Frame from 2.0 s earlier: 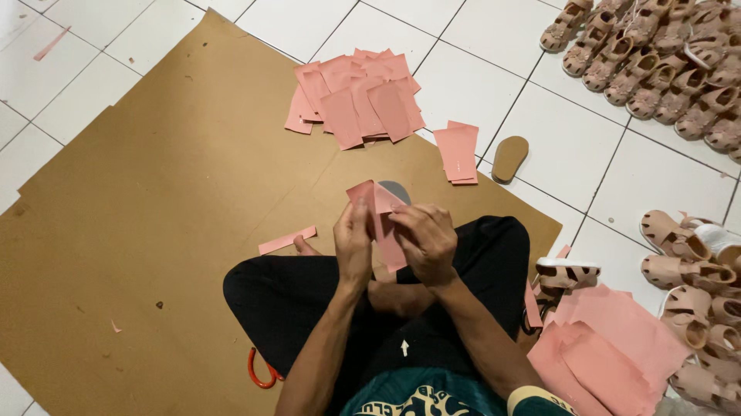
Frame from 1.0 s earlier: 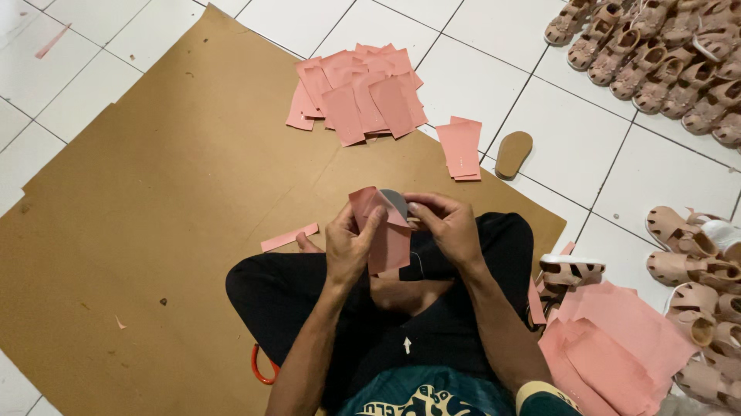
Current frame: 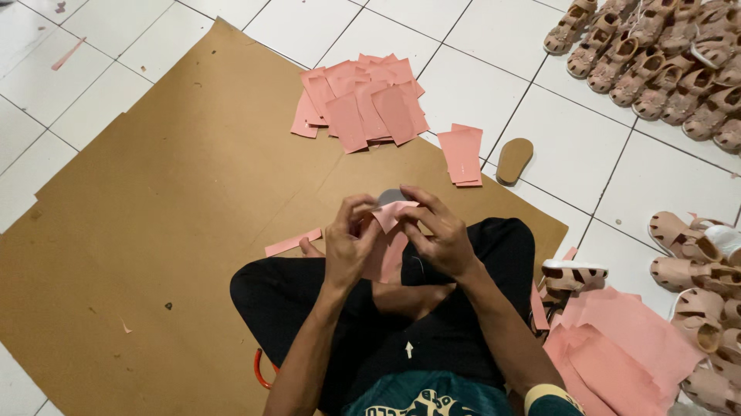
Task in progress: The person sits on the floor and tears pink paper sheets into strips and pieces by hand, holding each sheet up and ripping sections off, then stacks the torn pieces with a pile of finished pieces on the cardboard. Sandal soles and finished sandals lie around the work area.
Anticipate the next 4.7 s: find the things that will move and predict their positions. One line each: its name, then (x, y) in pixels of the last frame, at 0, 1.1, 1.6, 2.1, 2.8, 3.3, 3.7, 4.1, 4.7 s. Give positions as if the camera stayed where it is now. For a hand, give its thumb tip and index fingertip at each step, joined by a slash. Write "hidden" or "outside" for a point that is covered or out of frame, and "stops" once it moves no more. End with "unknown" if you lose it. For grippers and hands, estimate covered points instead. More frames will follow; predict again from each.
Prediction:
pink sheet with grey insole attached: (387, 237) (393, 241) (402, 242) (409, 223) (429, 199) (373, 108) stops
pink tapered sheet: (461, 156) (461, 156) (461, 156) (461, 156) (461, 156) (461, 156) (461, 156) (460, 155) (415, 166)
brown and grey insole: (514, 159) (514, 159) (514, 159) (514, 159) (514, 159) (514, 159) (519, 153) (525, 147) (479, 146)
left hand: (378, 221)/(376, 206) (385, 223)/(385, 208) (391, 224)/(396, 228) (367, 222)/(380, 239) (367, 240)/(379, 237) (351, 252)/(352, 243) (435, 201)/(433, 192) (467, 175)/(460, 173) (403, 186)/(394, 174)
right hand: (406, 223)/(404, 213) (431, 196)/(422, 176) (417, 198)/(410, 206) (421, 202)/(418, 206) (441, 186)/(439, 196) (406, 159)/(423, 149) (498, 165)/(530, 162) (502, 164)/(521, 167) (465, 161)/(461, 162)

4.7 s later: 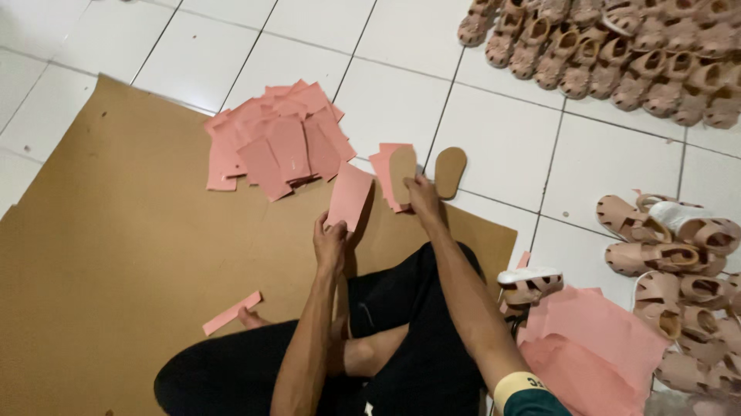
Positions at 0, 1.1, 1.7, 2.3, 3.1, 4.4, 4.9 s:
pink tapered sheet: (350, 196) (322, 234) stops
brown and grey insole: (403, 173) (331, 234) (321, 293) (409, 319) (378, 306) (324, 244) (301, 244)
left hand: (343, 219)/(333, 207) (294, 244)/(257, 241) (345, 275)/(345, 254) (394, 293)/(393, 268) (365, 301)/(370, 290) (305, 259)/(299, 245) (313, 274)/(310, 249)
right hand: (404, 177)/(402, 177) (348, 213)/(343, 215) (346, 252)/(349, 238) (424, 262)/(430, 267) (408, 273)/(409, 255) (355, 210)/(346, 212) (332, 214)/(337, 211)

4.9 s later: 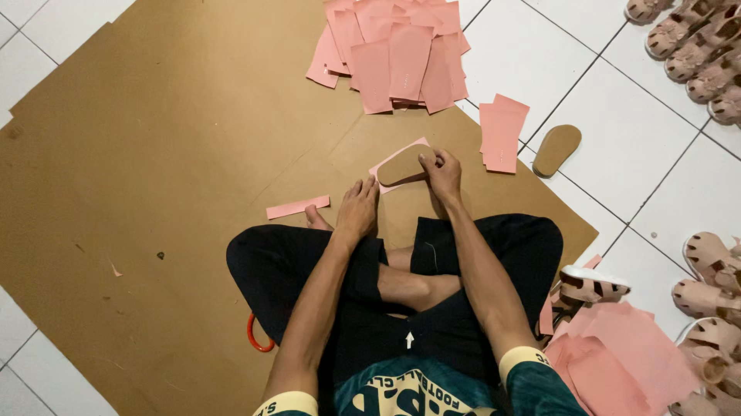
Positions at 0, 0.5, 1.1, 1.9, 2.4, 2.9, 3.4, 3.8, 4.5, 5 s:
pink tapered sheet: (401, 163) (401, 163) (401, 163) (401, 163) (401, 163) (388, 131) (434, 84) (440, 51) (450, 59) (434, 89)
brown and grey insole: (404, 164) (402, 166) (402, 166) (402, 167) (402, 167) (412, 142) (434, 91) (440, 62) (447, 71) (438, 84)
left hand: (372, 201)/(377, 176) (371, 199)/(377, 177) (375, 197)/(376, 177) (374, 199)/(379, 178) (373, 202)/(378, 180) (380, 168)/(382, 170) (404, 156)/(412, 141) (409, 146)/(415, 128) (411, 160)/(417, 145) (406, 155)/(409, 134)
right hand: (418, 149)/(421, 148) (414, 152)/(423, 149) (414, 152)/(424, 149) (423, 154)/(436, 151) (425, 158)/(445, 147) (447, 129)/(455, 117) (466, 84)/(472, 55) (486, 46)/(498, 6) (501, 18)/outside (492, 24)/(493, 1)

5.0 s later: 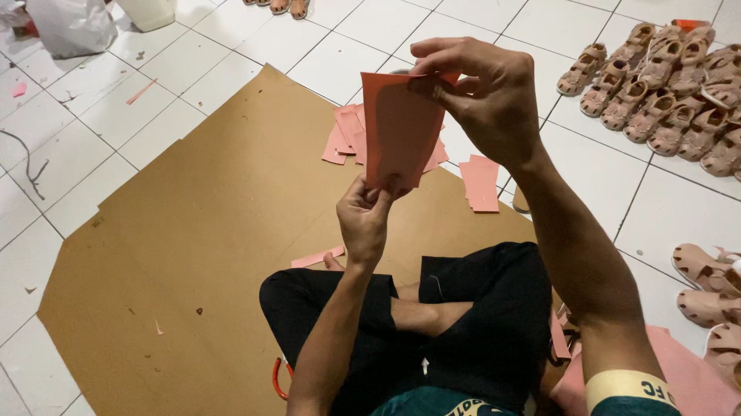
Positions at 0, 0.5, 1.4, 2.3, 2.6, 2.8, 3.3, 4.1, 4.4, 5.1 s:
pink tapered sheet: (402, 131) (400, 144) (406, 134) (423, 147) (421, 210) (424, 210) (420, 216) (423, 223) (401, 211) (401, 216)
left hand: (393, 181)/(394, 169) (390, 182)/(390, 174) (397, 193)/(399, 179) (404, 204)/(407, 198) (401, 251)/(382, 228) (414, 255)/(412, 227) (419, 265)/(407, 237) (416, 235)/(407, 219) (393, 234)/(387, 214) (396, 243)/(386, 222)
right hand: (421, 84)/(417, 73) (423, 116)/(423, 107) (423, 86)/(420, 75) (445, 106)/(461, 89) (434, 206)/(451, 191) (390, 245)/(401, 216) (400, 213)/(419, 187) (414, 222)/(426, 206) (380, 249)/(398, 215) (401, 215)/(422, 189)

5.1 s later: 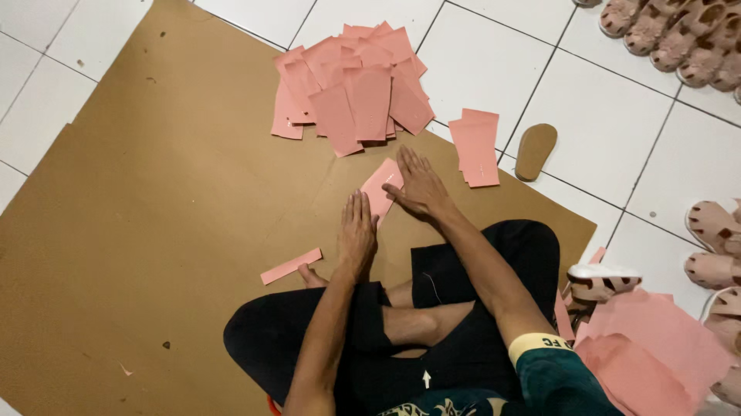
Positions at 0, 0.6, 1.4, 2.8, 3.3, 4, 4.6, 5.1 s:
pink tapered sheet: (382, 188) (389, 191) (401, 189) (336, 95) (325, 102) stops
pink tapered sheet: (476, 151) (476, 151) (476, 151) (476, 151) (474, 141) (462, 143) (414, 181) (395, 191)
left hand: (380, 219)/(364, 195) (383, 224)/(375, 197) (407, 227)/(399, 202) (353, 126)/(324, 115) (470, 166)/(462, 167) (444, 164)/(443, 152) (385, 185)/(381, 166) (372, 220)/(332, 206)
right hand: (382, 189)/(402, 151) (367, 189)/(385, 151) (407, 202)/(420, 198) (489, 164)/(498, 161) (488, 155)/(487, 153) (451, 154)/(455, 155) (477, 151)/(489, 149) (406, 213)/(403, 181)

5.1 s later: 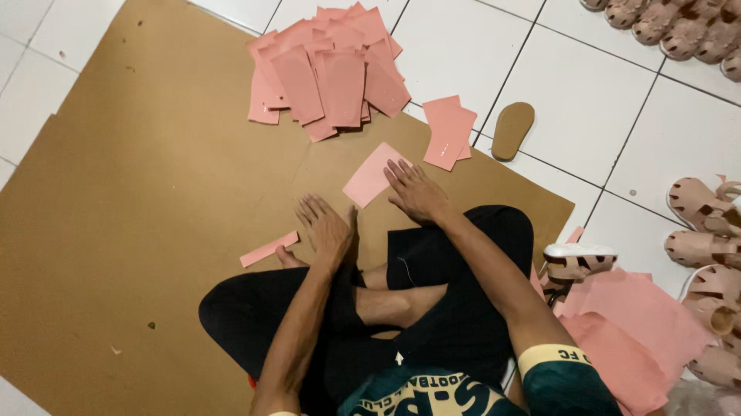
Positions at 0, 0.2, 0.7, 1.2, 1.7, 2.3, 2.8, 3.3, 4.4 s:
brown and grey insole: (512, 129) (512, 129) (511, 124) (521, 110) (387, 169) (384, 154) (421, 155) (391, 170) (374, 169)
left hand: (355, 205)/(315, 191) (378, 217)/(365, 187) (372, 211)/(346, 183) (373, 211)/(350, 189) (351, 190)/(340, 178) (363, 194)/(346, 177) (353, 186)/(342, 168) (365, 208)/(361, 184) (366, 214)/(357, 188)
right hand: (387, 197)/(385, 165) (393, 201)/(405, 165) (490, 130)/(537, 124) (509, 109)/(513, 119) (384, 153)/(386, 144) (376, 179)/(398, 146) (421, 156)/(419, 153) (390, 167)/(394, 168) (373, 171)/(380, 164)

